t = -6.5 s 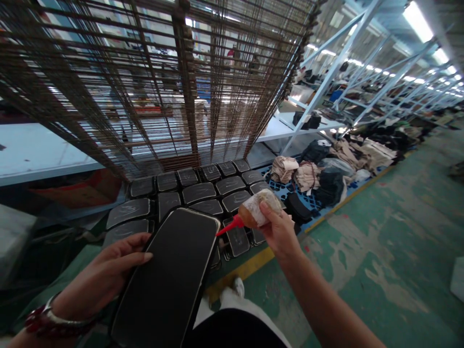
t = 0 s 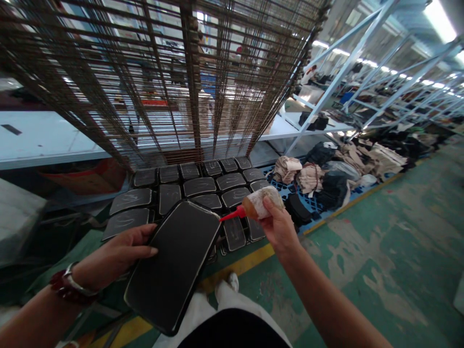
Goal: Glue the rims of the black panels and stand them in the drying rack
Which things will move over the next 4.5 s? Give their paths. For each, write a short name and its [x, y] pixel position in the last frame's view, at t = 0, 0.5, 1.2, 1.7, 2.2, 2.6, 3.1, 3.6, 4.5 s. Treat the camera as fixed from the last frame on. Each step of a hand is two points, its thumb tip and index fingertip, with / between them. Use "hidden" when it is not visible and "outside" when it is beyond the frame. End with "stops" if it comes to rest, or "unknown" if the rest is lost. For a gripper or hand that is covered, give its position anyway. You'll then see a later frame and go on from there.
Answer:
glue squeeze bottle with red nozzle: [260, 204] [252, 215] [239, 239] [238, 243] [239, 211] [231, 216] [246, 209] [297, 230] [312, 255]
black rounded panel with pale rim: [174, 265] [173, 268] [161, 271] [156, 254] [182, 242] [194, 245] [211, 227] [250, 195] [259, 200]
left hand: [162, 254]/[170, 233] [167, 250]/[176, 232] [166, 243]/[172, 230] [156, 234]/[159, 221] [175, 239]/[178, 227] [192, 239]/[194, 226] [198, 233]/[198, 222] [207, 236]/[205, 230] [230, 225]/[229, 226]
right hand: [265, 198]/[265, 195] [258, 209]/[258, 205] [245, 237]/[246, 222] [244, 240]/[245, 222] [242, 206]/[243, 203] [234, 214]/[239, 204] [248, 209]/[253, 200] [300, 225]/[299, 226] [313, 250]/[315, 252]

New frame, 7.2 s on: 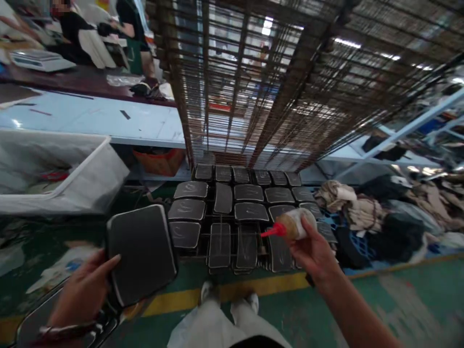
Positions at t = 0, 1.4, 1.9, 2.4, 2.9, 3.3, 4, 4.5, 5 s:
glue squeeze bottle with red nozzle: [294, 225] [411, 257] [414, 275] [420, 285] [398, 266] [390, 276] [390, 305] [380, 288] [384, 270]
black rounded panel with pale rim: hidden [314, 337] [307, 324] [303, 307] [301, 298] [292, 294] [278, 270] [274, 261] [272, 253]
right hand: [298, 218]/[298, 215] [431, 256]/[406, 240] [434, 275]/[409, 255] [444, 283]/[416, 265] [417, 263]/[400, 254] [405, 272]/[390, 262] [409, 308]/[389, 279] [398, 292]/[381, 269] [401, 271]/[393, 261]

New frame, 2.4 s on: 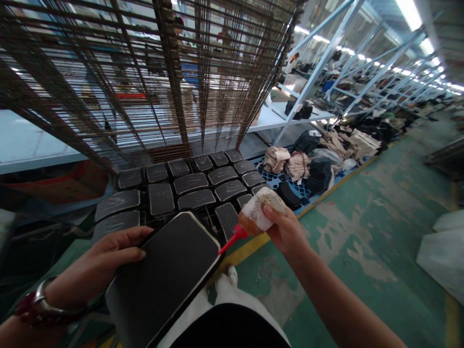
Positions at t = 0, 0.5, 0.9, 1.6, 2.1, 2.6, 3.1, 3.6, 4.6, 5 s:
glue squeeze bottle with red nozzle: [258, 214] [255, 205] [246, 215] [234, 240] [237, 229] [249, 211] [238, 230] [249, 213] [227, 245] [239, 244]
black rounded panel with pale rim: [164, 280] [166, 273] [164, 272] [161, 255] [167, 246] [171, 239] [172, 233] [172, 239] [212, 222] [211, 232]
left hand: [155, 255]/[160, 240] [159, 249]/[160, 233] [159, 246]/[159, 231] [149, 233]/[148, 221] unknown
right hand: [264, 206]/[261, 199] [260, 198]/[260, 194] [250, 209]/[251, 204] [241, 237]/[242, 219] [242, 227]/[243, 212] [255, 207]/[258, 201] [244, 226]/[247, 216] [254, 212]/[258, 202] [230, 235]/[230, 231] [242, 233]/[237, 228]

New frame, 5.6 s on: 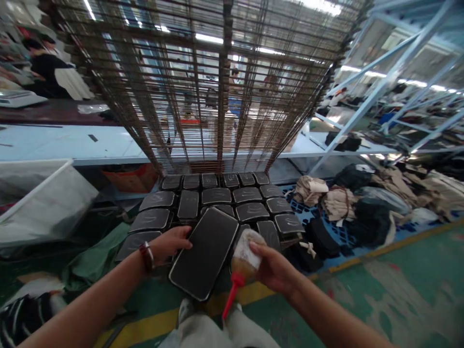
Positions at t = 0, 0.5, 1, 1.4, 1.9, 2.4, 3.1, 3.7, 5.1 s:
glue squeeze bottle with red nozzle: [245, 257] [271, 214] [275, 215] [272, 219] [262, 229] [260, 239] [259, 217] [264, 218] [291, 272]
black rounded panel with pale rim: [204, 252] [198, 269] [199, 262] [203, 255] [202, 253] [198, 248] [221, 246] [226, 257] [212, 245]
left hand: [194, 250]/[202, 232] [177, 258]/[195, 232] [182, 252]/[195, 230] [192, 246]/[201, 231] [199, 237]/[204, 229] [192, 234]/[195, 224] [207, 245]/[209, 234] [213, 250]/[215, 239] [207, 242]/[206, 243]
right hand: [250, 243]/[243, 240] [277, 209]/[277, 204] [280, 211]/[279, 209] [276, 213]/[275, 212] [267, 225]/[267, 222] [266, 237]/[265, 225] [263, 215]/[265, 211] [267, 218]/[272, 211] [291, 266]/[296, 265]

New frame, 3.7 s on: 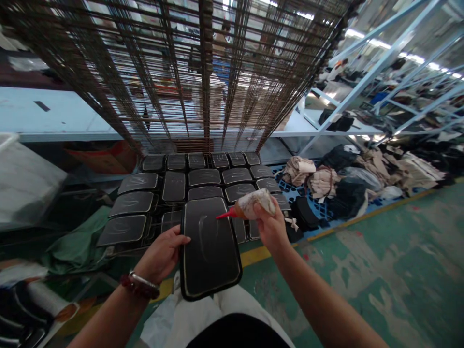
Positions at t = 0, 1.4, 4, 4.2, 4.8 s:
glue squeeze bottle with red nozzle: [252, 205] [277, 251] [193, 235] [215, 229] [290, 223]
black rounded panel with pale rim: [210, 246] [200, 227] stops
black rounded panel with pale rim: hidden hidden hidden [27, 326] [197, 344]
left hand: [196, 240]/[199, 228] [195, 224]/[195, 225] unknown
right hand: [256, 206]/[261, 197] [277, 246]/[282, 244] [190, 228]/[199, 226] [216, 222]/[222, 218] [303, 217]/[293, 207]

